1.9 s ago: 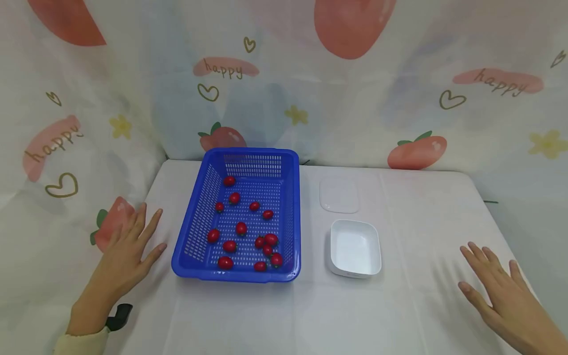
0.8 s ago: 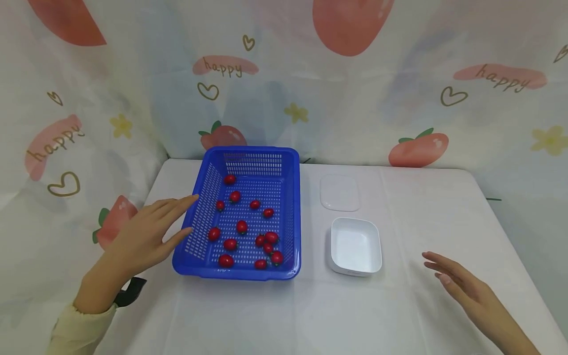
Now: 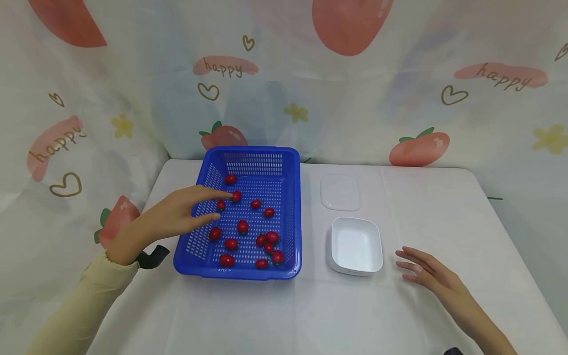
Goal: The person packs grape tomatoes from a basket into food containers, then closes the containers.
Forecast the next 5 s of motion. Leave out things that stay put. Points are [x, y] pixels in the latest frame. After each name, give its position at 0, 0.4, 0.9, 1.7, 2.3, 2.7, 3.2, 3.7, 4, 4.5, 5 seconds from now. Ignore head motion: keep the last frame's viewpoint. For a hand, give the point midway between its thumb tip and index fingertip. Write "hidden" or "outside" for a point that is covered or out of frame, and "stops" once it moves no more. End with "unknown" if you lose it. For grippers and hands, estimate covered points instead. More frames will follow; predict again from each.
red grape tomato: [242, 227] [242, 227] [242, 227] [243, 228] [244, 232] [243, 230] [244, 223] [262, 219] [275, 223] [288, 230] [312, 235]
left hand: [237, 209] [245, 209] [253, 216] [256, 228] [256, 232] [254, 230] [255, 225] [273, 221] [285, 226] [299, 232] [322, 236]
right hand: [417, 257] [403, 251] [394, 244] [387, 244] [386, 246] [385, 246] [386, 243] [385, 242] [387, 241] [395, 244] [399, 246]

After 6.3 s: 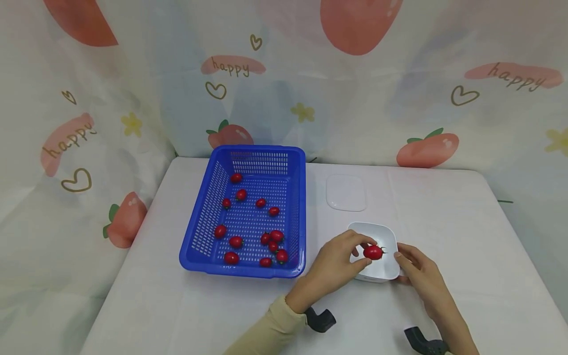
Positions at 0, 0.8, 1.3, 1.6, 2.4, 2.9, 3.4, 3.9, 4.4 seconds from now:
red grape tomato: [374, 252] [377, 262] stops
left hand: [383, 251] [386, 261] [387, 266] [385, 267] [389, 264] [397, 265] [388, 265] [355, 252] [317, 233]

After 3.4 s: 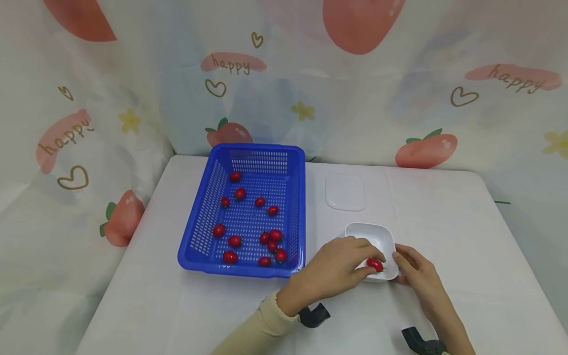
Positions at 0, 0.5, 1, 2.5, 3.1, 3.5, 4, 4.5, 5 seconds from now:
red grape tomato: [275, 236] [275, 236] hidden [276, 236] [273, 223] [276, 210] [289, 200] [309, 199] [332, 205]
left hand: [388, 265] [355, 252] [317, 233] [290, 236] [286, 224] [288, 212] [299, 202] [319, 203] [342, 207]

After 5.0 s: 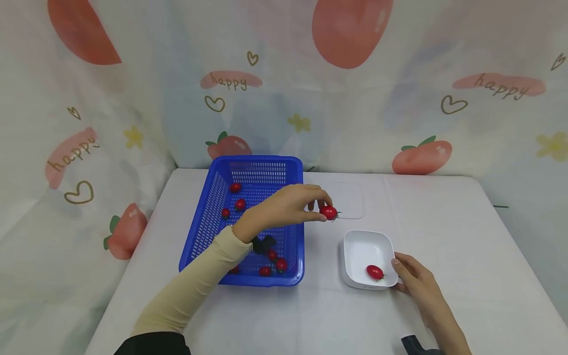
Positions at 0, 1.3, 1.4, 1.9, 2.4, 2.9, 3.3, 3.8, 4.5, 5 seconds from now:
red grape tomato: [328, 212] [373, 243] [376, 244] [380, 259] [379, 257] [375, 259] stops
left hand: [338, 214] [382, 244] [384, 245] [389, 257] [388, 256] [384, 258] [380, 260] [380, 256] [393, 258] [378, 262]

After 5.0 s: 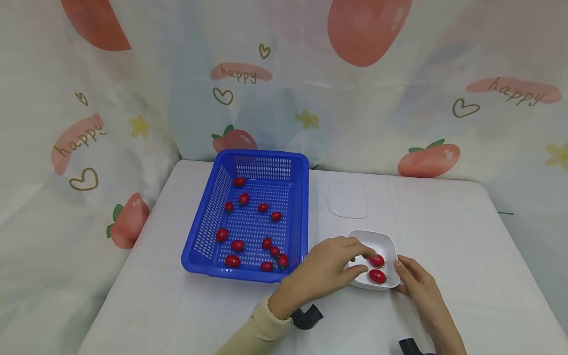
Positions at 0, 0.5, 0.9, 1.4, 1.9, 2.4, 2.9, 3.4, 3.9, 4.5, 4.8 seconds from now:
red grape tomato: [267, 244] [267, 244] [267, 244] [267, 244] [267, 244] [266, 246] [268, 243] [272, 235] [276, 227] [304, 236] [317, 242]
left hand: [382, 263] [348, 254] [321, 244] [292, 238] [284, 243] [282, 248] [282, 245] [285, 236] [288, 228] [314, 236] [326, 243]

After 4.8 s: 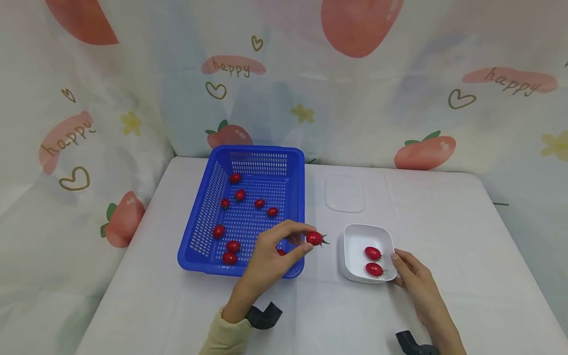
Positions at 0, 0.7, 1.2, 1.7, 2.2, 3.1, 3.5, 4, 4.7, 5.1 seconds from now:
red grape tomato: [314, 238] [348, 247] [363, 252] [372, 258] [375, 260] [372, 259] [371, 258] [368, 258] [363, 258] [363, 258]
left hand: [323, 238] [356, 247] [371, 251] [379, 257] [382, 261] [376, 258] [376, 257] [375, 256] [374, 253] [357, 250]

